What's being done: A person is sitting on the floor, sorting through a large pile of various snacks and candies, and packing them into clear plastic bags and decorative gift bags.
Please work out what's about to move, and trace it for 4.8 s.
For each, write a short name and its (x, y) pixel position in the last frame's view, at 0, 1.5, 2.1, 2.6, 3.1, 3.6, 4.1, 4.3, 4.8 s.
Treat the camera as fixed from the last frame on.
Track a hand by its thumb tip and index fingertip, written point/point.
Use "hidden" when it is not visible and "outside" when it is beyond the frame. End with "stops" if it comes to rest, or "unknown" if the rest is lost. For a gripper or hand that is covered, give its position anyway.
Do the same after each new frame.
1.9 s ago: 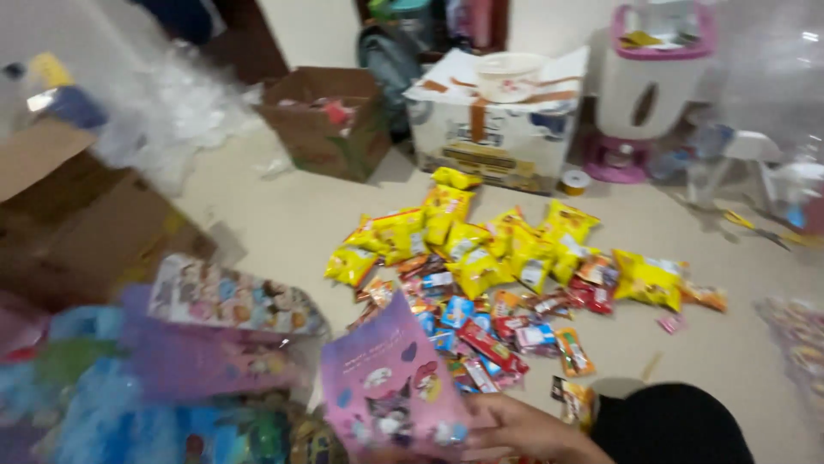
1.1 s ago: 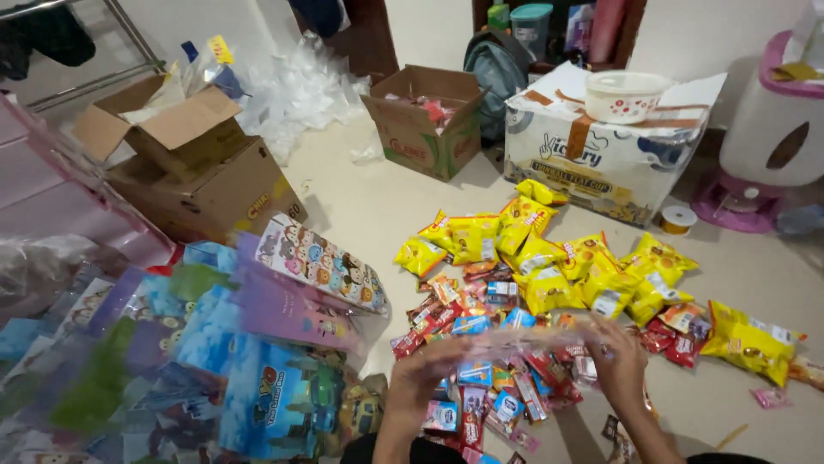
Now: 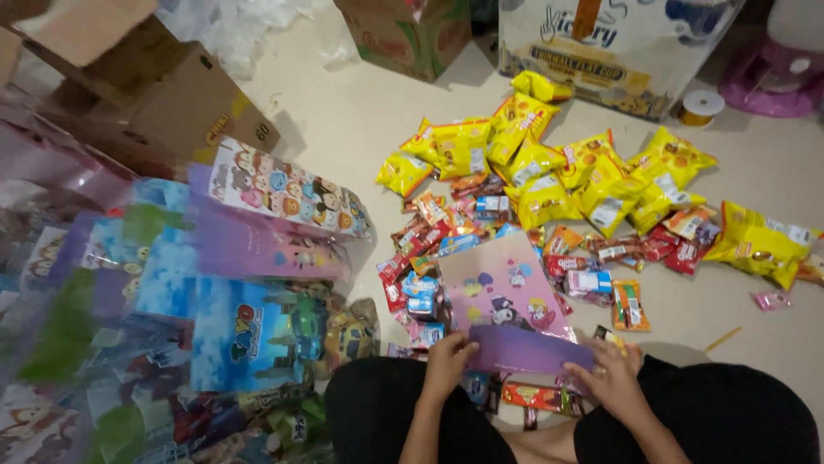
small blue and pink milk carton: (590, 282) (590, 282) (581, 286) (522, 374) (527, 363) (523, 360) (522, 371) (519, 374) (528, 370)
orange and green snack packet: (628, 305) (628, 305) (628, 305) (628, 305) (628, 305) (621, 303) (534, 348) (515, 356) (517, 350)
left hand: (476, 345)/(470, 354) (475, 367)/(491, 358) (486, 380)/(502, 339) (490, 385)/(505, 346) (487, 369)/(497, 333) stops
right hand: (567, 368)/(572, 349) (575, 334)/(575, 304) (576, 308)/(582, 277) (533, 375)/(528, 350) (536, 344)/(523, 325) (609, 318)/(643, 299) (529, 355)/(534, 327) (531, 360)/(524, 351) (591, 337)/(584, 323)

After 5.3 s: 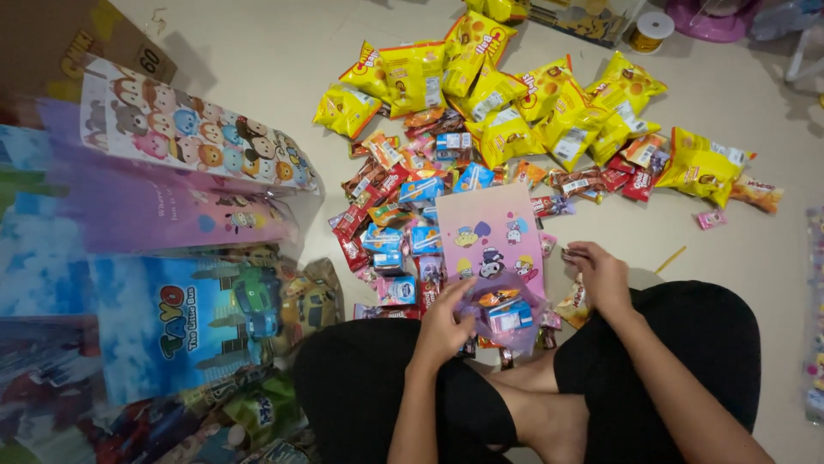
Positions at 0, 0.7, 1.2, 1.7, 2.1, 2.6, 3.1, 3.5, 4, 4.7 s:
cream and orange snack packet: (574, 305) (574, 305) (585, 276) stops
red snack packet: (547, 205) (547, 205) (547, 205) (547, 205) (545, 203) (563, 212) (481, 327) (498, 297) (490, 298) hidden
right hand: (572, 260)/(567, 248) (548, 318)/(550, 304) (586, 287)/(587, 282) (510, 301)/(499, 288) (554, 221)/(542, 203) (583, 230)/(579, 216) (492, 331)/(487, 319) (518, 291)/(513, 289) (506, 303)/(501, 293) (517, 297)/(510, 282)

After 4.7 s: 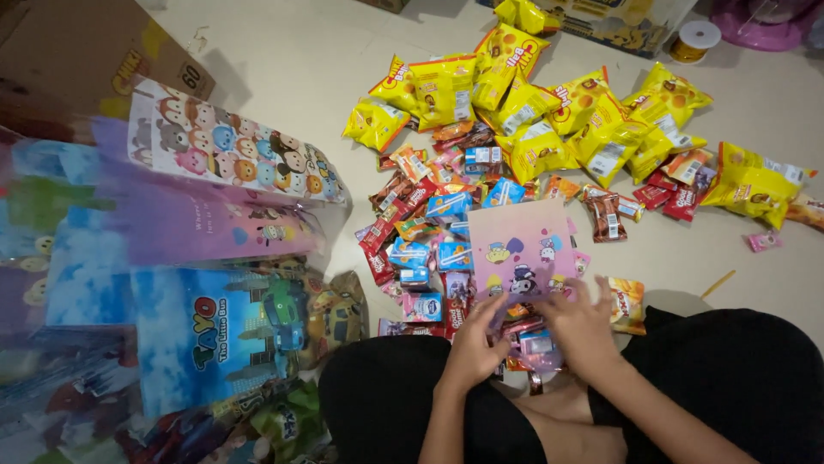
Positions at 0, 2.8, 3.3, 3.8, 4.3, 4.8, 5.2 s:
pink and purple cartoon gift bag: (523, 277) hidden hidden (515, 286) (531, 273) (545, 276) (543, 272)
small blue and pink milk carton: (537, 343) hidden hidden hidden (550, 336) (568, 343) (559, 338)
brown and gold wafer bar: hidden (506, 180) (506, 180) (475, 182) (531, 260) (556, 308) (542, 315)
left hand: (507, 337)/(509, 290) (450, 177)/(424, 154) (460, 183)/(460, 183) (456, 203)/(458, 203) (531, 266)/(521, 250) (560, 326)/(541, 310) (515, 343)/(511, 333)

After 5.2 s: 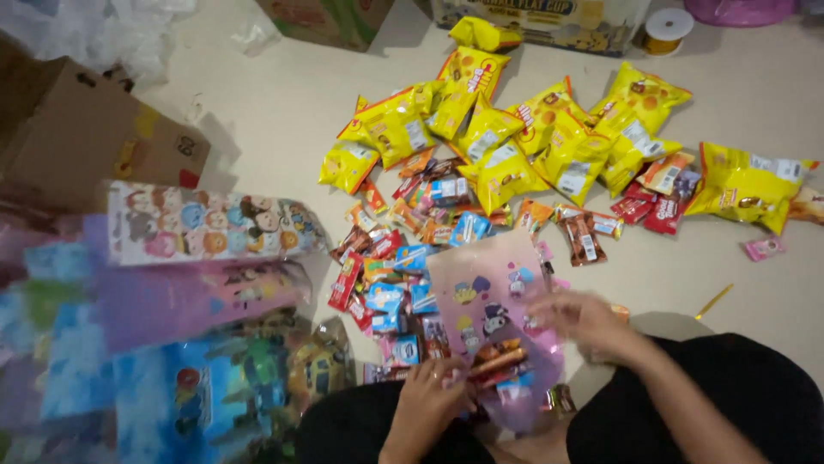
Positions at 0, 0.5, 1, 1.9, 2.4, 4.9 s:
pink and purple cartoon gift bag: (496, 318) (496, 315) (497, 306) (506, 309) (512, 346) (213, 311)
yellow Chiki Balls snack bag: (573, 157) (565, 157) (513, 321) (528, 355) (505, 376) hidden
left hand: (470, 395)/(464, 385) (455, 360)/(455, 364) (453, 381)/(457, 382) (456, 395)/(452, 397) (364, 451)/(368, 454) (418, 228)/(403, 214)
right hand: (538, 320)/(527, 313) (561, 155)/(593, 160) (536, 339)/(538, 304) (556, 375)/(554, 354) (587, 398)/(533, 320) (724, 373)/(731, 344)

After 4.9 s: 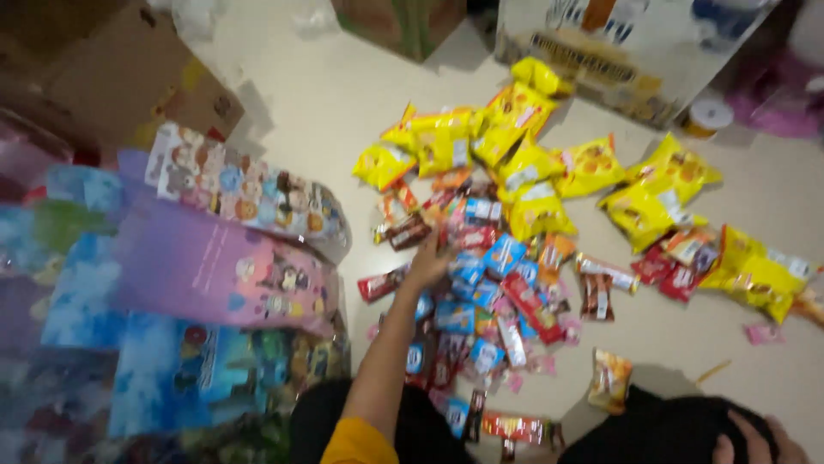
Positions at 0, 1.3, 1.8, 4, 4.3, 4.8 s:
clear patterned plastic bag: hidden hidden hidden hidden (511, 440) (504, 386)
left hand: (455, 239)/(439, 223) (453, 372)/(433, 323) (456, 419)/(452, 420) unknown
right hand: (722, 438)/(733, 412) (562, 393)/(568, 341) (541, 421)/(546, 400) unknown

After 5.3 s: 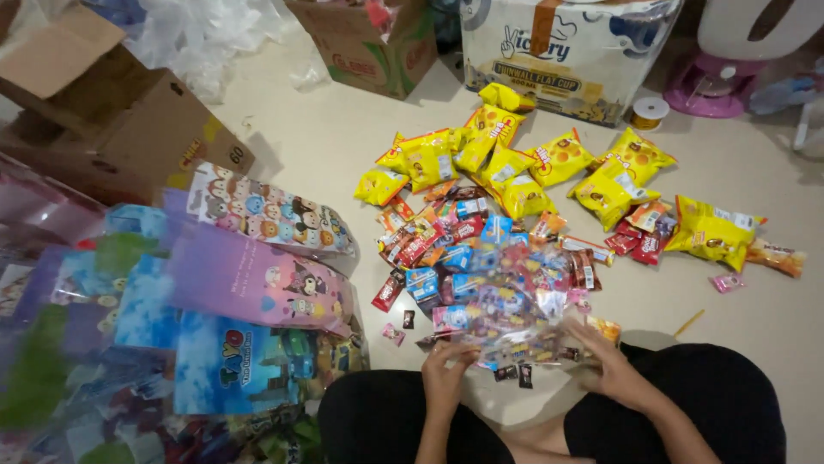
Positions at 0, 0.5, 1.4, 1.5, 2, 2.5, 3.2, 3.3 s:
clear patterned plastic bag: (515, 303) (524, 312) (518, 318) (519, 318) (525, 321) (536, 319) (547, 313) (539, 309)
small blue and pink milk carton: (453, 318) (453, 318) (453, 318) (453, 318) (453, 318) (453, 318) (460, 307) (530, 339)
left hand: (480, 353)/(477, 345) (493, 363)/(485, 356) (505, 375)/(489, 370) (509, 381)/(491, 367) (529, 385)/(527, 382) (503, 382)/(524, 358) (478, 314)/(457, 301) (540, 351)/(523, 324)
right hand: (575, 381)/(567, 323) (563, 367)/(566, 358) (550, 382)/(542, 379) (545, 379)/(541, 375) (576, 388)/(557, 384) (581, 372)/(554, 356) (568, 365)/(548, 345) (567, 372)/(550, 348)

